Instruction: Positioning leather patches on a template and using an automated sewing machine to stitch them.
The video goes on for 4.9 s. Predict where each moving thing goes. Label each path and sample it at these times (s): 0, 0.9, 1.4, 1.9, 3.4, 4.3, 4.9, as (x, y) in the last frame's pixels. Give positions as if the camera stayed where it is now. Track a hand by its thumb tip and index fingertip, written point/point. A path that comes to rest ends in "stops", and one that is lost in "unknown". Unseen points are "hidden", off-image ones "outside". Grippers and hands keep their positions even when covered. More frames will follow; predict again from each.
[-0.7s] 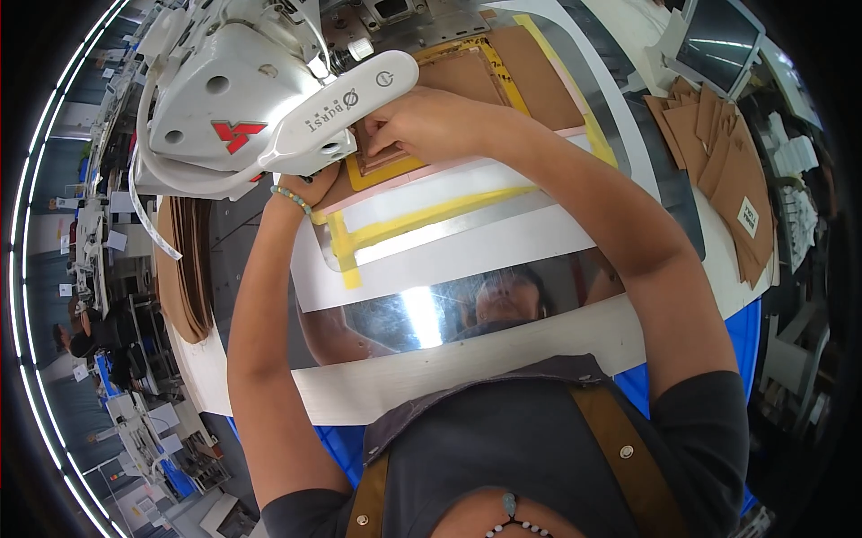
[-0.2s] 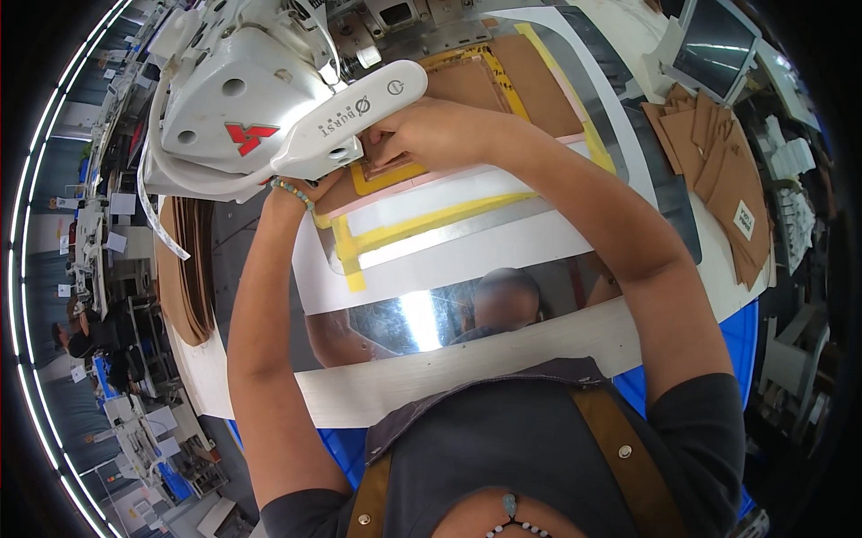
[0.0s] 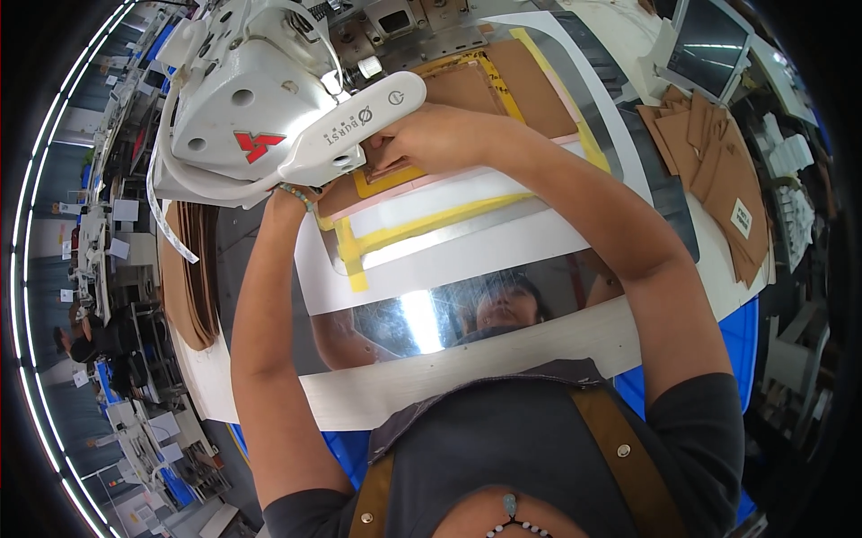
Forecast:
yellow-framed sewing template with brown leather patch: (436, 148) (439, 156) (445, 185) (454, 210) (448, 217) (392, 235) (355, 253)
right hand: (396, 163)/(376, 175) (397, 150)/(379, 156) (402, 170)/(383, 178) (424, 193)/(409, 196) (523, 154)/(494, 138) (461, 175)/(437, 162) (429, 213)/(414, 189)

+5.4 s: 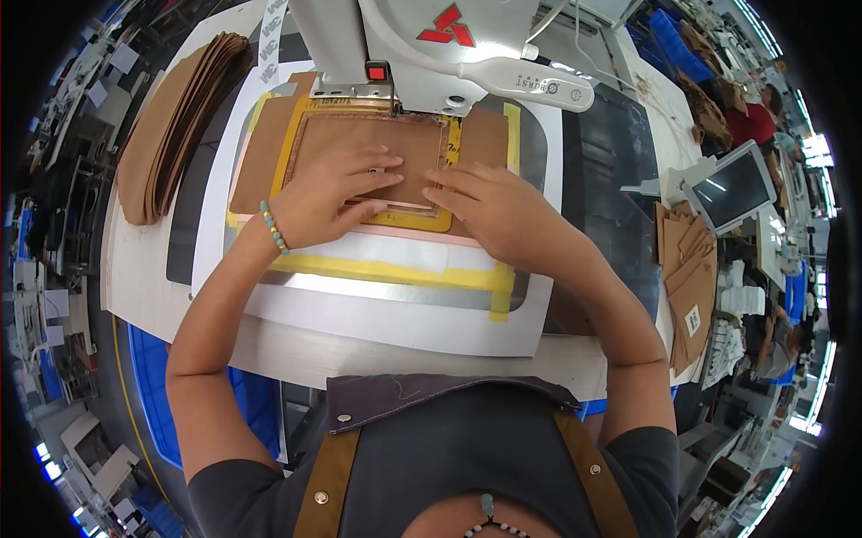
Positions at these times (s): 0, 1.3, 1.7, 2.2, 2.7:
yellow-framed sewing template with brown leather patch: (366, 191) (380, 150) (390, 126) (403, 114) (381, 123)
left hand: (374, 208)/(396, 180) (395, 186)/(422, 172) (400, 162)/(424, 143) (359, 125)/(372, 115) (274, 117)/(278, 93)
right hand: (461, 219)/(437, 195) (507, 188)/(497, 174) (508, 187)/(498, 174) (506, 186)/(496, 173) (447, 202)/(434, 183)

